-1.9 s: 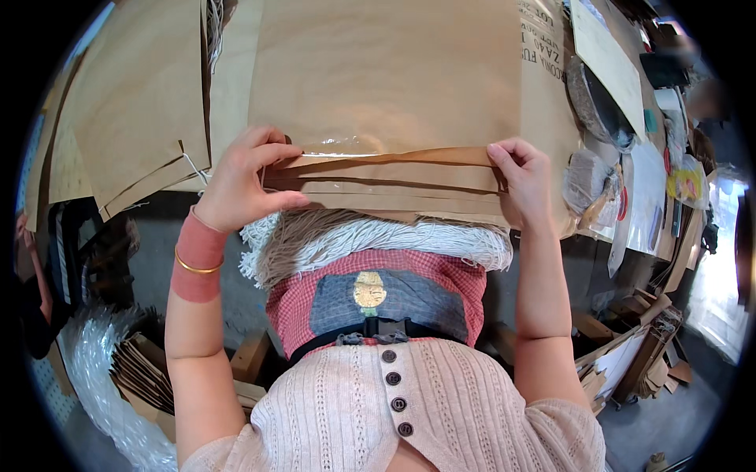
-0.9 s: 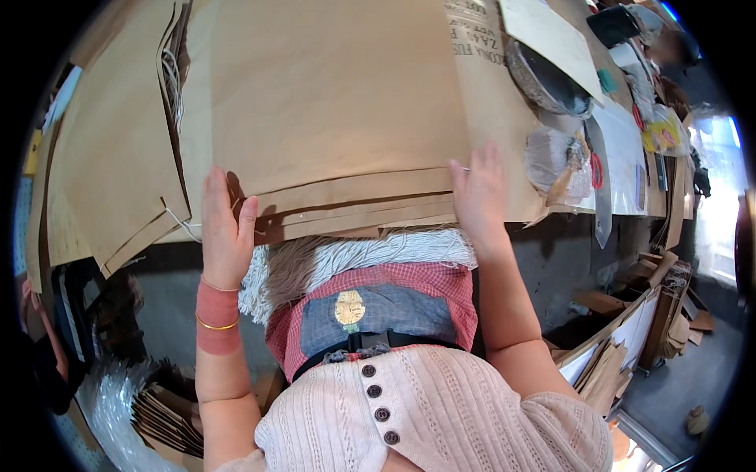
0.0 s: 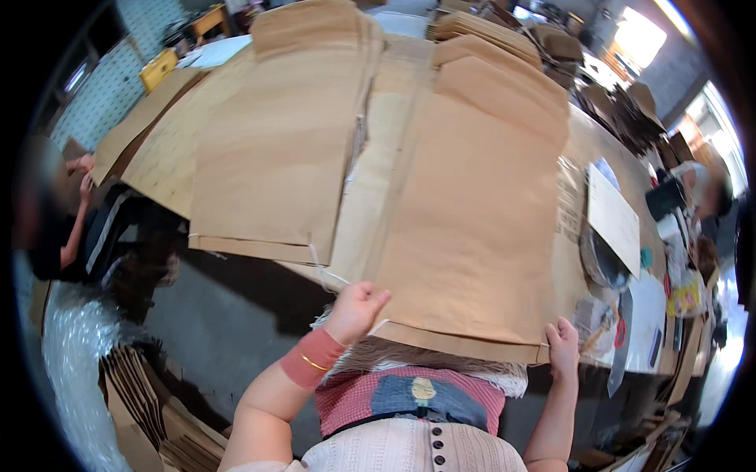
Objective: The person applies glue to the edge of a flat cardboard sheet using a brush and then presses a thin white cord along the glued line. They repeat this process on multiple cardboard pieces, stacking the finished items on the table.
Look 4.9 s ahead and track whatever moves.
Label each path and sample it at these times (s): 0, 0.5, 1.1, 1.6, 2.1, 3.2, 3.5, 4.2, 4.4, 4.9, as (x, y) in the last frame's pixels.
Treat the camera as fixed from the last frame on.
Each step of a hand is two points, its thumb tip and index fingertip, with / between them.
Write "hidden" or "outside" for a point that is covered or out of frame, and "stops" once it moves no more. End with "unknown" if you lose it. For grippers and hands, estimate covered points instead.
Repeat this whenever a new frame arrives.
brown paper bag: (472, 203) (278, 137) (403, 194) stops
wooden-handled glue brush: (598, 333) (598, 333) (604, 328) (630, 268) (633, 271) (447, 290) (523, 304) (606, 327) (599, 331) (599, 331)
thin white cord: hidden hidden hidden hidden hidden (403, 321) (391, 316) (414, 374) (412, 390) (416, 359)
left hand: (388, 296)/(378, 305) (184, 204)/(183, 207) (363, 335)/(366, 331) (374, 355)/(376, 354) (384, 373)/(383, 371) (377, 315)/(379, 311) (374, 311)/(376, 311) (378, 393)/(372, 391) (393, 407)/(383, 405) (311, 314)/(306, 317)
right hand: (548, 329)/(543, 317) (347, 222)/(346, 212) (606, 332)/(608, 326) (627, 264)/(627, 267) (628, 267)/(628, 274) (439, 291)/(442, 286) (518, 299)/(522, 304) (593, 337)/(592, 325) (439, 393)/(433, 379) (476, 389)/(470, 380)

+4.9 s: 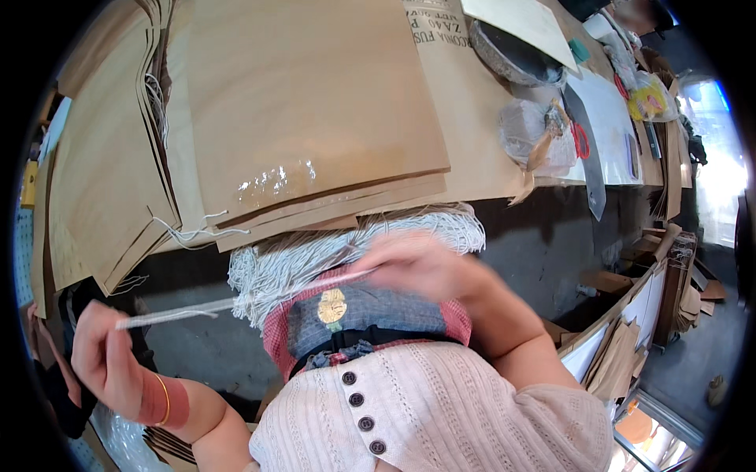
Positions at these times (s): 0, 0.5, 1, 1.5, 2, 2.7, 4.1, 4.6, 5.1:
brown paper bag: (310, 94) (310, 94) (310, 94) (297, 104) (296, 109) (305, 112) (185, 87) (94, 163) (108, 164)
thin white cord: (242, 300) (327, 164) (333, 167) (311, 170) (308, 179) hidden hidden hidden hidden
left hand: (119, 324)/(124, 326) (223, 205)/(221, 204) (232, 221)/(241, 197) (239, 224)/(235, 195) (230, 211)/(228, 200) (275, 223)/(222, 179) (165, 257)/(171, 268) (89, 277)/(86, 286) outside
right hand: (371, 288)/(355, 279) (432, 150)/(433, 149) (428, 148)/(439, 139) (413, 146)/(415, 148) (416, 148)/(420, 151) (360, 186)/(384, 133) (381, 150)/(376, 130) (178, 222)/(173, 198) (528, 134)/(526, 126)

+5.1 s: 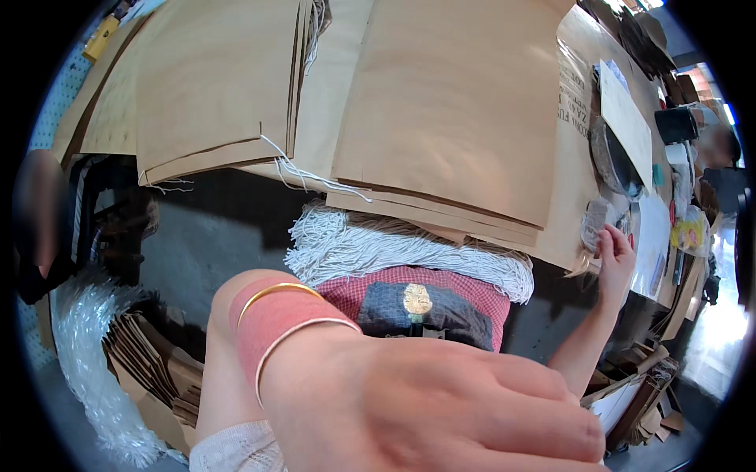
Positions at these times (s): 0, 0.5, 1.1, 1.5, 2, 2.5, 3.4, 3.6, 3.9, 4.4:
wooden-handled glue brush: (602, 245) (616, 241) (645, 184) (650, 189) (610, 206) (452, 182) (599, 212) (625, 243) (615, 244) (615, 244)
thin white cord: hidden hidden hidden hidden hidden hidden hidden (376, 256) (426, 295) (463, 183)
left hand: outside (561, 464)/(607, 458) (366, 259)/(370, 250) (369, 263)/(372, 260) (385, 265)/(384, 266) (368, 217)/(366, 209) (355, 207)/(355, 206) (363, 263)/(361, 255) (403, 321)/(395, 314) (353, 158)/(351, 157)
right hand: (606, 232)/(605, 225) (618, 263)/(621, 235) (643, 175)/(642, 180) (650, 180)/(647, 188) (625, 205)/(626, 207) (441, 186)/(439, 171) (617, 202)/(606, 198) (622, 247)/(627, 236) (457, 286)/(451, 271) (539, 210)/(539, 208)

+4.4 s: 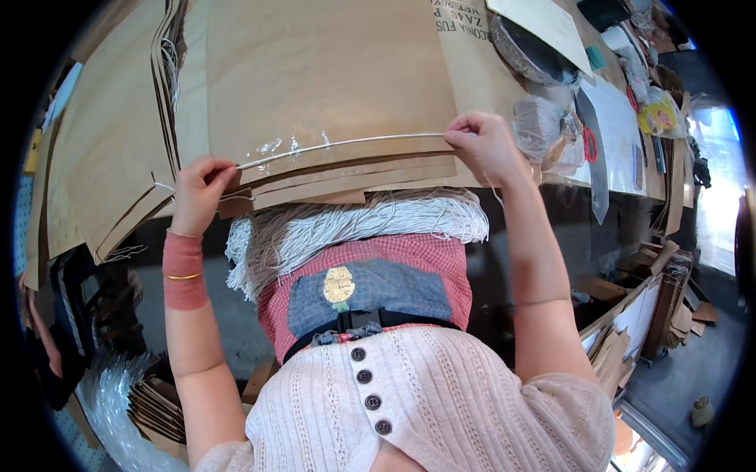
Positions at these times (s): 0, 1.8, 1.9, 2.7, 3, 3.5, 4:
brown paper bag: (327, 73) (315, 75) (313, 76) (316, 71) (316, 68) (307, 33) (142, 97)
thin white cord: (343, 143) (324, 146) (323, 147) hidden hidden hidden hidden
left hand: (230, 169)/(229, 169) (229, 180)/(236, 153) (231, 178)/(238, 151) (236, 162)/(228, 149) (315, 197)/(271, 138) (230, 173)/(206, 155) (116, 238)/(122, 243)
right hand: (450, 136)/(450, 134) (434, 126)/(438, 129) (434, 126)/(438, 130) (431, 122)/(436, 105) (349, 170)/(363, 119) (455, 131)/(462, 110) (297, 128)/(289, 100)

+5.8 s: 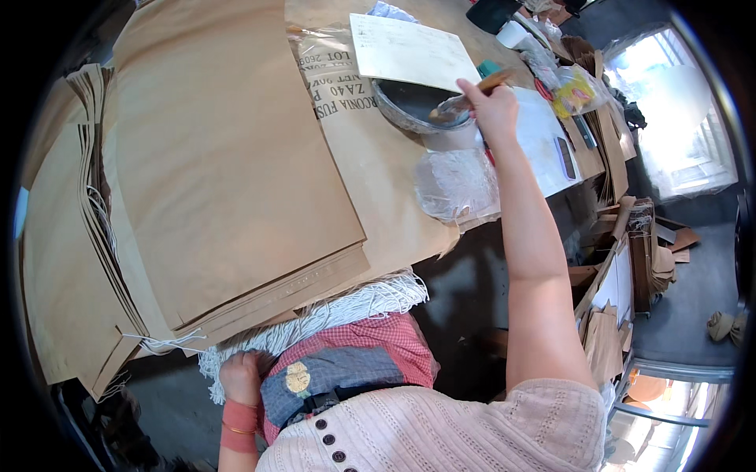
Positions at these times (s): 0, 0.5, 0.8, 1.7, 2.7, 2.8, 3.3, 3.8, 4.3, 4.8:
brown paper bag: (224, 159) (224, 159) (224, 159) (224, 159) (224, 159) (224, 159) (224, 159) (224, 159) (219, 195) (217, 201)
wooden-handled glue brush: (472, 96) (389, 156) (221, 297) (331, 208) (472, 191) stops
thin white cord: hidden hidden hidden hidden (259, 401) (259, 402) (262, 251) (271, 251) (257, 255) (251, 255)
left hand: (256, 358)/(253, 355) (246, 374)/(244, 379) (212, 351)/(204, 347) (218, 327)/(207, 324) (225, 424)/(220, 426) (195, 431)/(191, 432) (175, 296)/(175, 296) (189, 306)/(188, 292) (213, 317)/(198, 288) (187, 304)/(185, 278)
right hand: (459, 79)/(473, 100) (387, 144)/(389, 148) (225, 301)/(214, 285) (323, 204)/(340, 199) (310, 373)/(295, 367) (337, 357)/(325, 355) (360, 214)/(360, 213) (351, 223)/(363, 209) (337, 218)/(339, 220) (341, 216)/(343, 219)

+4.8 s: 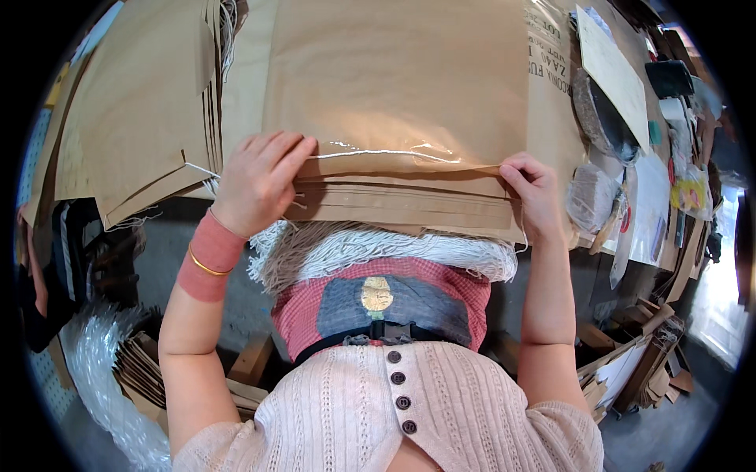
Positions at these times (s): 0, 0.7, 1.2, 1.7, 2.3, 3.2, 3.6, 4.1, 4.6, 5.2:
brown paper bag: (398, 77) (401, 70) (410, 78) (416, 46) (406, 23) (149, 88) (144, 124) stops
wooden-handled glue brush: (617, 212) (617, 212) (617, 212) (617, 212) (617, 212) (617, 212) (609, 206) (629, 201) (364, 177) (505, 163)
left hand: (287, 166)/(308, 136) (299, 149)/(292, 149) (374, 200)/(354, 132) (302, 162)/(277, 127) (285, 168)/(269, 158) (110, 184)/(100, 186) (337, 265)/(334, 262) (347, 249)/(346, 249) (288, 234)/(283, 234) (305, 203)/(299, 203)
right hand: (501, 169)/(501, 173) (491, 158)/(497, 163) (393, 185)/(422, 134) (507, 169)/(526, 160) (543, 206)/(540, 173) (262, 219)/(260, 184) (607, 220)/(604, 195) (618, 220)/(625, 208) (361, 158)/(367, 161) (499, 148)/(509, 161)

